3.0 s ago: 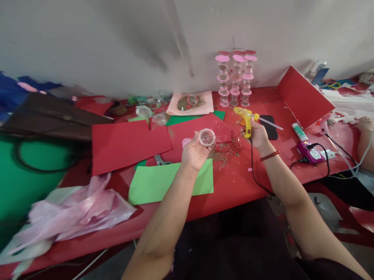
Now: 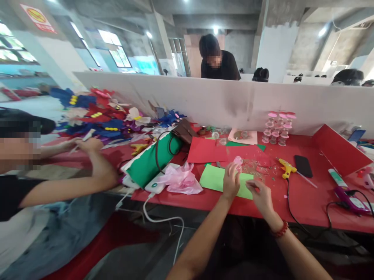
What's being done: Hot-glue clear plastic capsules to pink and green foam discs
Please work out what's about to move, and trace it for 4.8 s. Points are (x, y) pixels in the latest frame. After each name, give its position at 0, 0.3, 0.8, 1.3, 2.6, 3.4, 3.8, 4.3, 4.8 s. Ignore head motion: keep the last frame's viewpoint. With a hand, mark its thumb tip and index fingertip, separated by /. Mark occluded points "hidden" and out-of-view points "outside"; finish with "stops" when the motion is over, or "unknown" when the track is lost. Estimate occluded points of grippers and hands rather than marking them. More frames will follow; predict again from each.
clear plastic capsule: (237, 164) (239, 166) (251, 170) (249, 173) (225, 158) (236, 160) (236, 154) (231, 152) (234, 151)
pink foam disc: (238, 160) (238, 160) (238, 160) (238, 160) (238, 160) (238, 159) (237, 149) (232, 147) (235, 146)
clear plastic cup: hidden hidden hidden hidden hidden (239, 173) (233, 177) (238, 172) hidden
left hand: (239, 171)/(239, 165) (241, 164)/(240, 164) (250, 172)/(248, 165) (249, 175)/(247, 167) (219, 154)/(226, 152) (238, 161)/(240, 157) (234, 153)/(234, 149) (229, 150)/(231, 147) (233, 149)/(233, 144)
right hand: (246, 184)/(245, 185) (252, 184)/(252, 194) (254, 178)/(257, 170) (251, 170)/(251, 172) (263, 153)/(261, 164) (242, 169)/(240, 169) (238, 173)/(235, 173) (242, 169)/(239, 170) (239, 170)/(237, 169)

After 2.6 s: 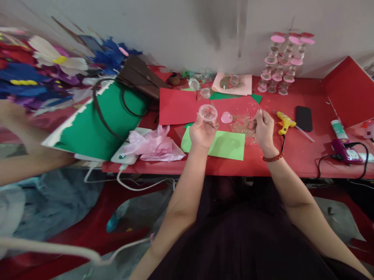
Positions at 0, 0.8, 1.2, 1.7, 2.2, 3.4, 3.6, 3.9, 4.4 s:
clear plastic capsule: (208, 115) (225, 117) (224, 109) (218, 107) (221, 105) (217, 100) (219, 99) (229, 107) (232, 109)
pink foam disc: (227, 117) (227, 116) (225, 102) (219, 100) (222, 98) (217, 93) (220, 93) (231, 101) (236, 103)
clear plastic cup: hidden (229, 133) (221, 137) (227, 132) hidden hidden hidden hidden (205, 127)
left hand: (200, 109)/(208, 107) (228, 118)/(230, 112) (222, 107)/(221, 102) (215, 104)/(217, 99) (219, 102)/(219, 95) (215, 94)/(209, 85) (217, 97)/(214, 88) (228, 104)/(224, 97) (234, 108)/(230, 103)
right hand: (259, 107)/(256, 120) (233, 128)/(229, 128) (227, 133)/(223, 133) (232, 128)/(229, 129) (229, 129)/(226, 128) (231, 137)/(227, 134) (252, 149)/(252, 148) (253, 143)/(251, 147) (251, 126)/(249, 131)

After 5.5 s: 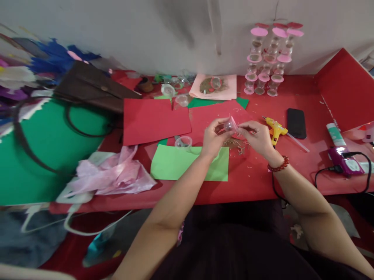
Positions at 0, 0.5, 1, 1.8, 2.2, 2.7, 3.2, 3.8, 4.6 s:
pink foam disc: (234, 123) (231, 121) (230, 124) (232, 122) (234, 124) (238, 126) (237, 122) (239, 124) (240, 116)
left hand: (235, 133)/(229, 120) (230, 130)/(225, 115) (225, 121)/(229, 114) (230, 124)/(227, 116) (237, 132)/(230, 117) (233, 132)/(231, 121) (227, 134)/(234, 122) unknown
right hand: (237, 127)/(235, 129) (234, 132)/(233, 126) (238, 129)/(235, 126) (237, 129)/(234, 129) (239, 127)/(235, 129) (244, 128)/(242, 130) (247, 127)/(241, 126) (240, 127)/(240, 125) (241, 121)/(241, 127)

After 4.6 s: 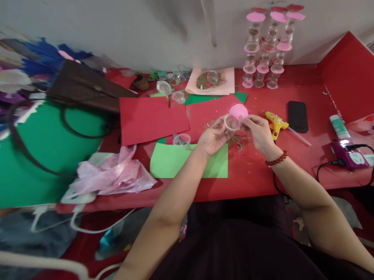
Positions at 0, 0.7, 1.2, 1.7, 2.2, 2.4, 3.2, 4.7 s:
pink foam disc: (238, 111) (233, 121) (237, 119) (238, 118) (243, 114) (243, 121) (246, 124) (234, 131)
left hand: (227, 126)/(229, 116) (230, 124)/(229, 126) (226, 126)/(230, 126) (227, 125)/(227, 123) (241, 134)/(237, 118) (242, 134)/(239, 121) (224, 123)/(228, 112) (232, 122)/(232, 112)
right hand: (239, 116)/(241, 122) (235, 124)/(234, 123) (235, 122)/(244, 130) (235, 123)/(242, 129) (238, 117)/(240, 121) (234, 121)/(238, 124) (243, 127)/(242, 117) (233, 126)/(234, 131)

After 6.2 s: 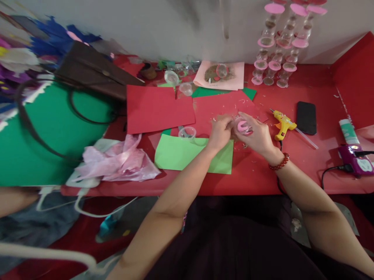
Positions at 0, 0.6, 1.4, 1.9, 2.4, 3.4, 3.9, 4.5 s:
left hand: (234, 123)/(232, 129) (235, 122)/(231, 129) (236, 123)/(233, 130) (237, 115)/(240, 110) (242, 126)/(242, 116) (241, 123)/(239, 117) stops
right hand: (237, 131)/(236, 114) (236, 131)/(240, 118) (238, 131)/(238, 116) (238, 126)/(242, 110) (234, 126)/(235, 115) (237, 125)/(238, 132) (239, 124)/(237, 129) (239, 129)/(239, 135)

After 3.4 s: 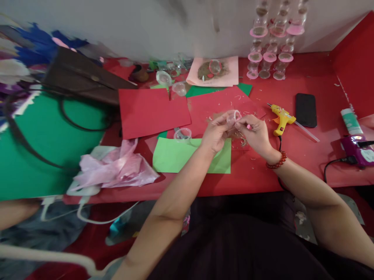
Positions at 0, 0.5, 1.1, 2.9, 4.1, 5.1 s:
clear plastic capsule: (234, 118) (235, 119) (235, 121) (230, 128) (233, 131) (244, 126)
left hand: (237, 120)/(235, 114) (235, 116)/(235, 112) (237, 118)/(237, 114) (230, 112)/(233, 125) (232, 117)/(231, 126) (237, 117)/(238, 126)
right hand: (234, 122)/(235, 129) (235, 122)/(234, 127) (236, 126)/(236, 133) (240, 123)/(236, 121) (235, 121)/(235, 124) (245, 110)/(246, 118)

